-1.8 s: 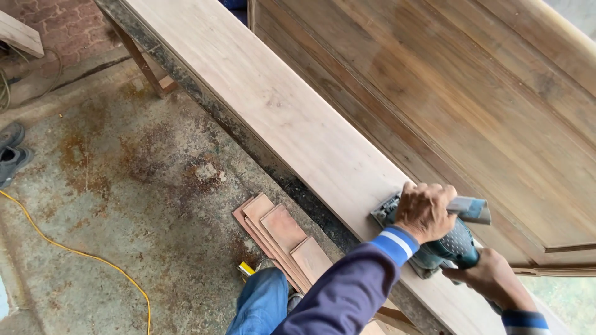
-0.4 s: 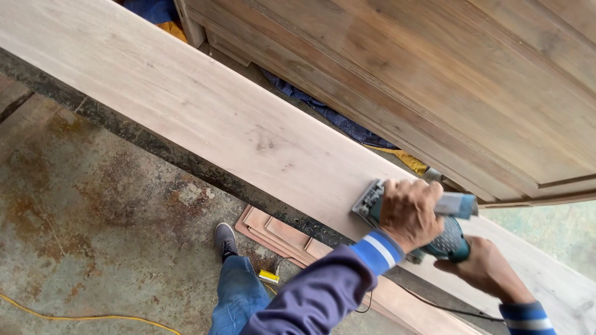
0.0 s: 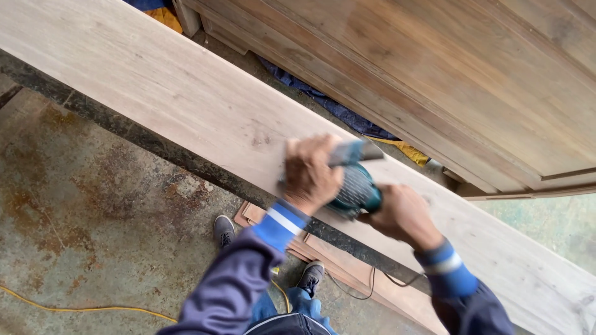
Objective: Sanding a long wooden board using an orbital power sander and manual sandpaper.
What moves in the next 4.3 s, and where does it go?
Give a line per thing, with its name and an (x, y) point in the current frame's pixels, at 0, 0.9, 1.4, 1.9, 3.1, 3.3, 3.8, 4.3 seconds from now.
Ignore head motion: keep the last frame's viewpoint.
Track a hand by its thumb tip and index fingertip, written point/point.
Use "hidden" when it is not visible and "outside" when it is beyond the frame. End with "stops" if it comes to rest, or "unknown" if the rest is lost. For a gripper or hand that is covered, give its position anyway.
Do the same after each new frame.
teal orbital power sander: (343, 186) (472, 253) (528, 277) (456, 232) (306, 120) (361, 161) (512, 267) (506, 261)
folded stack of sandpaper sheets: (354, 153) (513, 233) (589, 274) (480, 205) (309, 73) (374, 123) (565, 252) (555, 250)
left hand: (336, 157)/(332, 142) (493, 232)/(488, 220) (566, 263)/(556, 259) (465, 206)/(460, 199) (298, 80)/(290, 70) (361, 129)/(355, 117) (547, 244)/(531, 243) (534, 243)/(522, 237)
right hand: (358, 217)/(370, 201) (481, 285)/(498, 284) (539, 311)/(550, 302) (469, 256)/(482, 245) (325, 150)/(337, 135) (380, 192)/(392, 178) (520, 300)/(532, 292) (514, 294)/(531, 288)

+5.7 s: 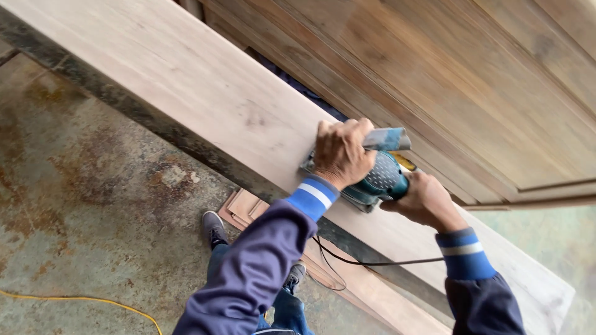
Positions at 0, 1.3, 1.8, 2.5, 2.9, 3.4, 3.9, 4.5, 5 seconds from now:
teal orbital power sander: (367, 177) (411, 223) (269, 136) (337, 209) (452, 279) (485, 286) (393, 229) (226, 103) (335, 133)
folded stack of sandpaper sheets: (386, 140) (431, 197) (272, 90) (349, 173) (487, 262) (531, 282) (408, 197) (222, 52) (348, 84)
left hand: (370, 144)/(367, 134) (413, 199)/(409, 190) (258, 97)/(253, 95) (331, 174)/(329, 166) (468, 261)/(463, 250) (509, 280)/(504, 269) (392, 198)/(390, 190) (212, 60)/(209, 56) (332, 88)/(328, 79)
right hand: (383, 208)/(394, 192) (417, 252)/(435, 245) (287, 165)/(301, 152) (358, 236)/(369, 221) (460, 308)/(473, 301) (491, 318)/(503, 311) (405, 254)/(420, 242) (253, 133)/(265, 114) (351, 162)/(362, 147)

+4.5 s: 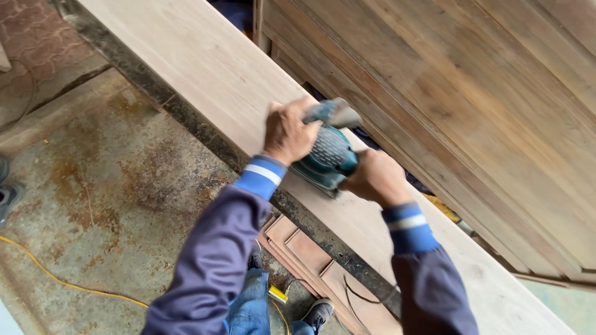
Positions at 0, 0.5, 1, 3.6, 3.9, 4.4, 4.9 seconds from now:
teal orbital power sander: (321, 156) (433, 203) (563, 300) outside (461, 312) (372, 229) (172, 165)
folded stack of sandpaper sheets: (331, 114) (448, 161) outside outside (480, 270) (398, 191) (178, 120)
left hand: (320, 119)/(317, 115) (430, 161)/(428, 153) (577, 271)/(573, 260) outside/(548, 328) (458, 270)/(460, 259) (378, 194)/(378, 182) (168, 114)/(166, 120)
right hand: (341, 188)/(352, 170) (434, 233)/(445, 218) outside/(568, 331) unknown

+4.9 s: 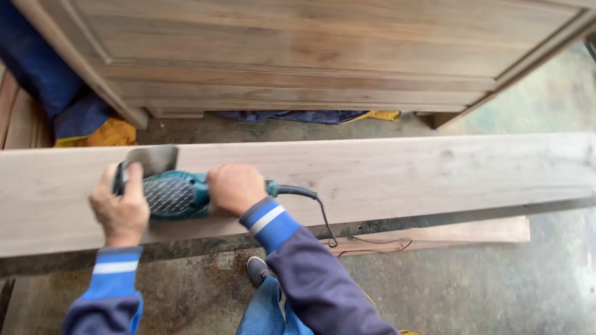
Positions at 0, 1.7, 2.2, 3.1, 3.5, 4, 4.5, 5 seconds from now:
teal orbital power sander: (177, 195) (399, 162) (350, 156) (452, 231) stops
folded stack of sandpaper sheets: (149, 162) (398, 128) (282, 113) (377, 304) outside outside outside outside
single gray sandpaper piece: hidden hidden hidden hidden hidden hidden outside (508, 171)
left hand: (138, 163)/(141, 169) (385, 140)/(380, 138) (266, 128)/(268, 124) (367, 300)/(371, 287) outside outside outside (530, 173)/(522, 157)
right hand: (220, 199)/(223, 187) (418, 153)/(420, 140) (364, 176)/(373, 158) (390, 323)/(430, 317) outside outside outside outside

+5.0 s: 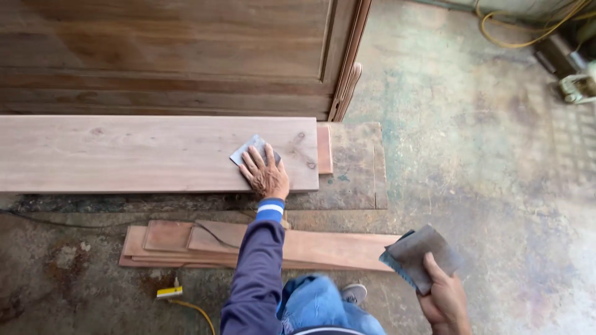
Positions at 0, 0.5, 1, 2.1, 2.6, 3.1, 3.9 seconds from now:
folded stack of sandpaper sheets: (419, 258) (458, 164) (442, 94) (236, 132) (222, 142) (253, 167) (107, 131)
single gray sandpaper piece: (254, 154) (258, 152) (286, 178) (318, 202) (306, 198) (316, 194) (318, 196)
left hand: (282, 157)/(267, 139) (284, 157)/(266, 139) (307, 165)/(280, 164) (322, 184)/(307, 203) (318, 182)/(297, 203) (330, 179)/(305, 201) (332, 180)/(305, 200)
right hand: (428, 250)/(425, 240) (459, 163)/(453, 157) (448, 90)/(436, 92) (269, 135)/(253, 144) (244, 129)/(233, 141) (192, 141)/(201, 157) (149, 130)/(137, 139)

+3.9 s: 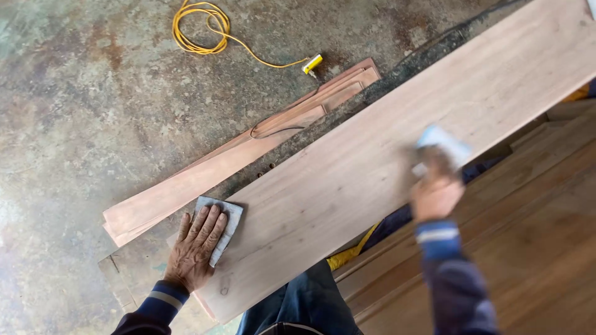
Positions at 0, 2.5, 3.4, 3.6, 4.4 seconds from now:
folded stack of sandpaper sheets: (441, 152) (511, 59) (340, 148) (472, 86) (273, 214)
single gray sandpaper piece: (217, 226) (274, 238) (286, 235) (298, 225) (220, 261)
left hand: (215, 250)/(226, 215) (272, 256)/(278, 240) (285, 256)/(295, 228) (297, 247)/(306, 218) (227, 281)/(217, 248)
right hand: (409, 176)/(412, 161) (436, 110)/(431, 96) (348, 171)/(337, 157) (443, 114)/(441, 89) (288, 214)/(278, 203)

